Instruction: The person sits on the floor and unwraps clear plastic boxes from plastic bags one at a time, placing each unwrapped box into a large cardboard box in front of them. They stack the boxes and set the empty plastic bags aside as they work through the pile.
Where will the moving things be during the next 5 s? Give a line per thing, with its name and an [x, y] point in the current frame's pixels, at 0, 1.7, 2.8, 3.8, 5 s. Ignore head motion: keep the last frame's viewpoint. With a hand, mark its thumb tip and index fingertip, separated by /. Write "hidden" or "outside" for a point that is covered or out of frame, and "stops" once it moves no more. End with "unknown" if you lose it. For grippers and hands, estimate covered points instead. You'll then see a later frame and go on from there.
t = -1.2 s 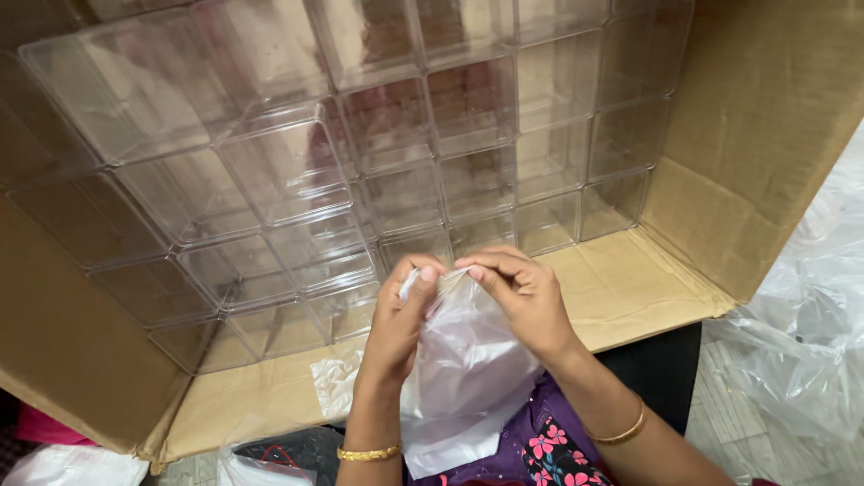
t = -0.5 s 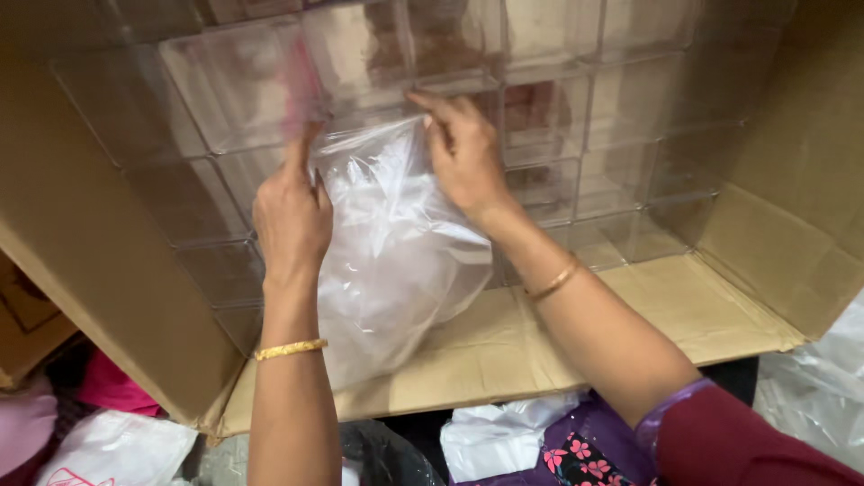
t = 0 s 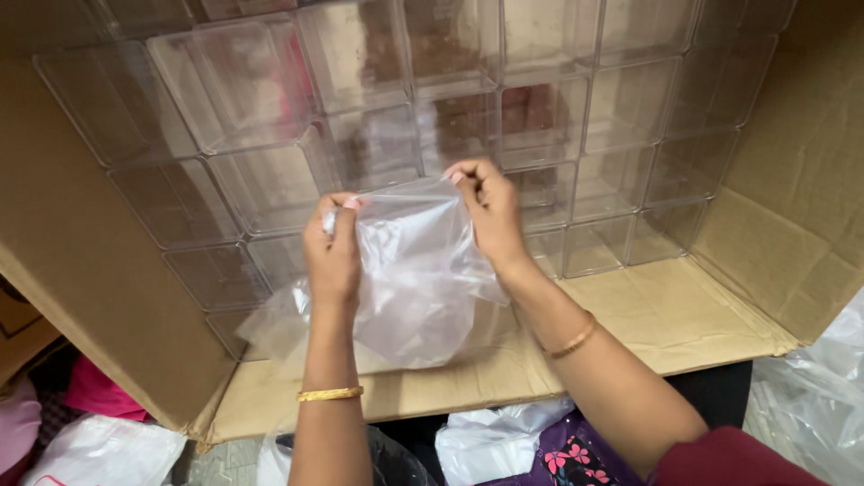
bunch of clear plastic bags: [290, 324] [465, 364] hidden [392, 433] [348, 355]
clear plastic bag: hidden [520, 359] [472, 370] [417, 336] [490, 327]
left hand: [351, 200]/[363, 199] [481, 268]/[506, 281] [370, 287]/[393, 287] [362, 245]/[350, 220] [426, 223]/[422, 225]
right hand: [453, 174]/[447, 173] outside [553, 273]/[528, 282] [451, 255]/[453, 195] [496, 258]/[465, 258]

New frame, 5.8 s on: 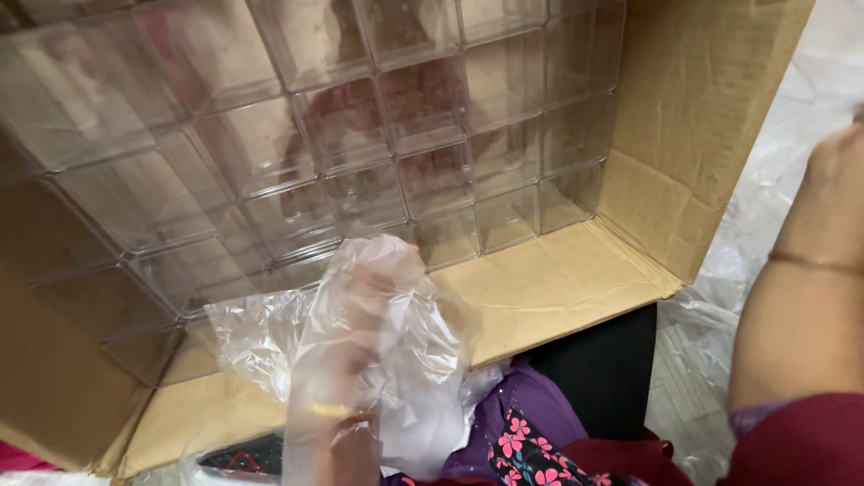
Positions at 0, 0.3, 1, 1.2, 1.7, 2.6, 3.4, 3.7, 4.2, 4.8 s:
bunch of clear plastic bags: [344, 344] [353, 359] [367, 335] [367, 340] [364, 346] [262, 389] [214, 371] [181, 400] [270, 368] [295, 364]
clear plastic bag: hidden hidden hidden hidden hidden [383, 388] [374, 417] [342, 360] [437, 373] [441, 425]
left hand: [378, 305]/[377, 261] [393, 297]/[403, 287] [418, 282]/[414, 269] [414, 283]/[408, 268] [401, 290]/[397, 270] [317, 313]/[350, 314] [290, 338]/[302, 344] [272, 322]/[272, 291] [354, 311]/[377, 310] [404, 296]/[409, 318]
right hand: outside/[860, 48] [769, 32]/[795, 21] outside outside unknown

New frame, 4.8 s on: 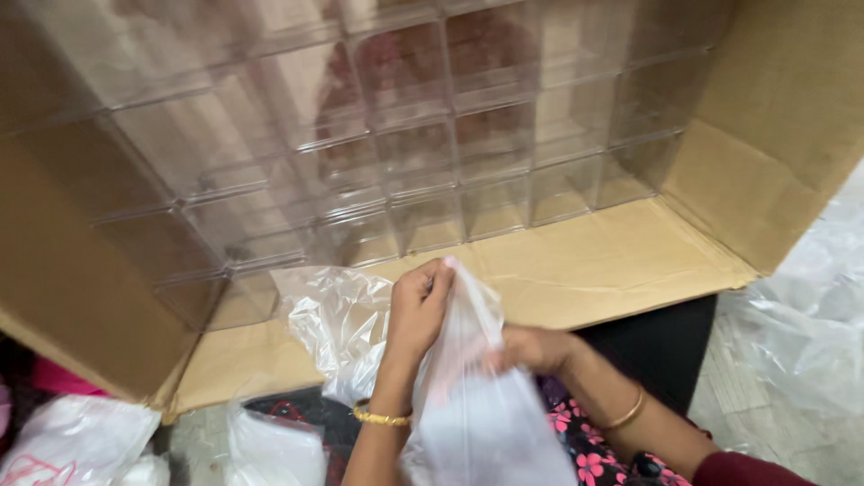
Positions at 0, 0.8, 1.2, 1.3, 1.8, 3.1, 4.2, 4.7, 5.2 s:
bunch of clear plastic bags: [337, 324] [452, 346] [445, 343] [443, 344] [423, 356] [100, 147] [200, 286] [258, 329] [262, 330]
left hand: [449, 266]/[451, 288] [479, 269]/[494, 262] [465, 263]/[483, 260] [464, 268]/[474, 261] [344, 298]/[350, 315] outside [313, 214]/[319, 153] [340, 255]/[341, 209] [339, 255]/[340, 207]
right hand: [486, 338]/[455, 351] outside [500, 281]/[492, 268] [502, 274]/[492, 270] [501, 282]/[485, 298] [392, 264]/[380, 217] unknown

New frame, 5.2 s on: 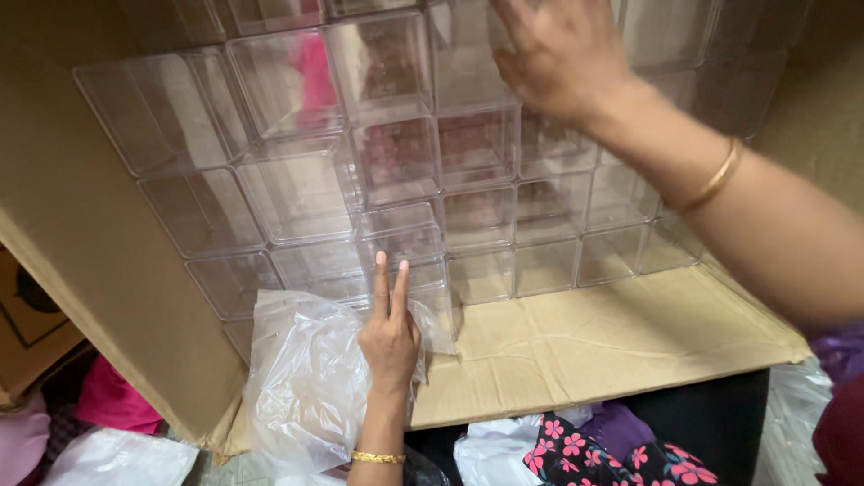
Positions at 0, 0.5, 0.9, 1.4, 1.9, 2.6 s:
bunch of clear plastic bags: [317, 378] [301, 387] [306, 392] [312, 392] [304, 393] [345, 361]
clear plastic box: [479, 61] [517, 177] [509, 236] [519, 263] [503, 313] [499, 311]
clear plastic box: [506, 47] [540, 154] [536, 218] [546, 242] [566, 302] [560, 284]
left hand: [393, 306]/[403, 261] [391, 306]/[402, 262] [391, 307]/[401, 261] [396, 312]/[402, 264] [397, 316]/[401, 266] [483, 342]/[482, 312]
right hand: [509, 57]/outside [519, 200]/[511, 201] [531, 258]/[512, 258] [542, 300]/[535, 280] [581, 353]/[590, 291] [579, 295]/[578, 249]

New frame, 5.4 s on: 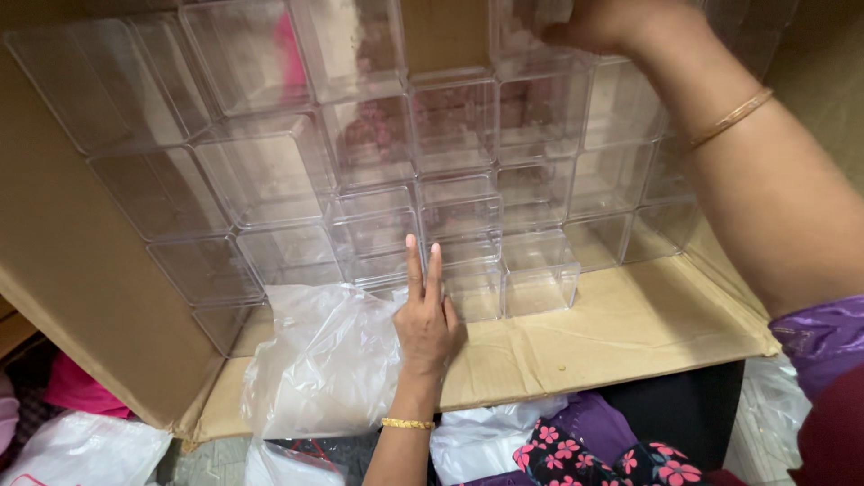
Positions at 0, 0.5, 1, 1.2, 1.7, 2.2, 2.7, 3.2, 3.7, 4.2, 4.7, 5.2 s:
bunch of clear plastic bags: [324, 362] [331, 364] [333, 362] [330, 360] [363, 349] [375, 328] [369, 328] [381, 327] [371, 292] [405, 279] [410, 322] [403, 327]
clear plastic bag: hidden hidden hidden hidden hidden [471, 350] [490, 331] [495, 325] [537, 287] [550, 290] [552, 304] [636, 397]
clear plastic box: hidden [541, 91] [538, 214] [536, 211] [554, 229] [554, 229] [554, 229] [554, 229] [554, 229] [553, 215] hidden hidden
left hand: [439, 298]/[433, 245] [438, 297]/[432, 245] [437, 296]/[433, 244] [435, 297]/[432, 243] [489, 315]/[492, 291] [462, 299]/[488, 290] [474, 304]/[480, 295] [468, 299]/[476, 312] [487, 234]/[466, 231] [495, 207]/[496, 186] [505, 233]/[500, 233] [578, 263]/[563, 268]

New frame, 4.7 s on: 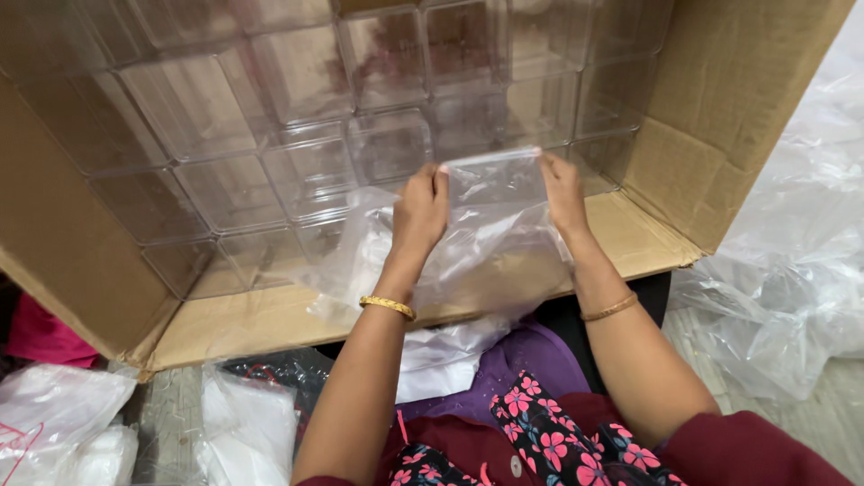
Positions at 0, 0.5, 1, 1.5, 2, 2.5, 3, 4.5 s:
bunch of clear plastic bags: [358, 257] [347, 254] [372, 261] [346, 250] [313, 270] [334, 307] [299, 285] [321, 295]
clear plastic bag: [493, 236] [548, 294] [852, 106] hidden hidden hidden hidden hidden
clear plastic bag: hidden hidden hidden [459, 277] [453, 279] [468, 285] [414, 232] outside
left hand: [443, 167]/[442, 171] [506, 187]/[496, 197] [473, 201]/[480, 186] [475, 201]/[487, 185] [460, 243]/[464, 234] [388, 219]/[368, 229] [359, 156]/[359, 133] [414, 218]/[417, 214]
right hand: [530, 151]/[515, 161] [623, 208]/[582, 190] outside [482, 236]/[477, 204] [517, 212]/[513, 212] [541, 171]/[519, 185] [456, 152]/[432, 118] outside

